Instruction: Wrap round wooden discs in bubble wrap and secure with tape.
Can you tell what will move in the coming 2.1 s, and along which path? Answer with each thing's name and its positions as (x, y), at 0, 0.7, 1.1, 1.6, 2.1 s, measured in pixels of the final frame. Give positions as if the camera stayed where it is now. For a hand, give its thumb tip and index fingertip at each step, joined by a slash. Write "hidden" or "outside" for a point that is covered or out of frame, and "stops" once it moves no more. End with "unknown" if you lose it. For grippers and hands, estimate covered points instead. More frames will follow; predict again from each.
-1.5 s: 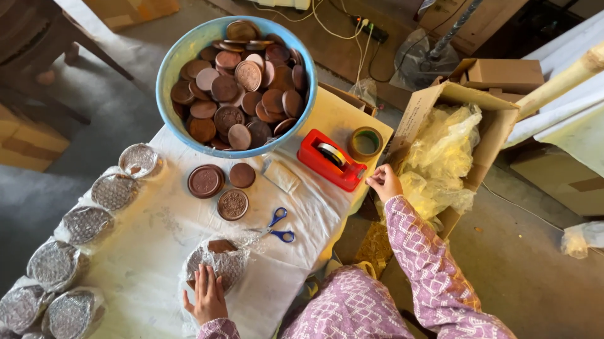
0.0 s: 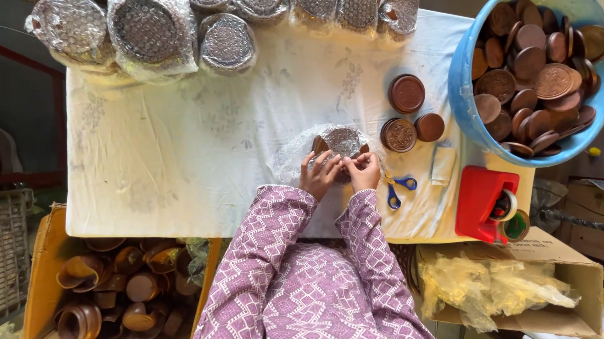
right hand: (346, 157)/(359, 159) (345, 163)/(363, 172) (351, 173)/(352, 154) (357, 192)/(349, 162) (349, 187)/(344, 155)

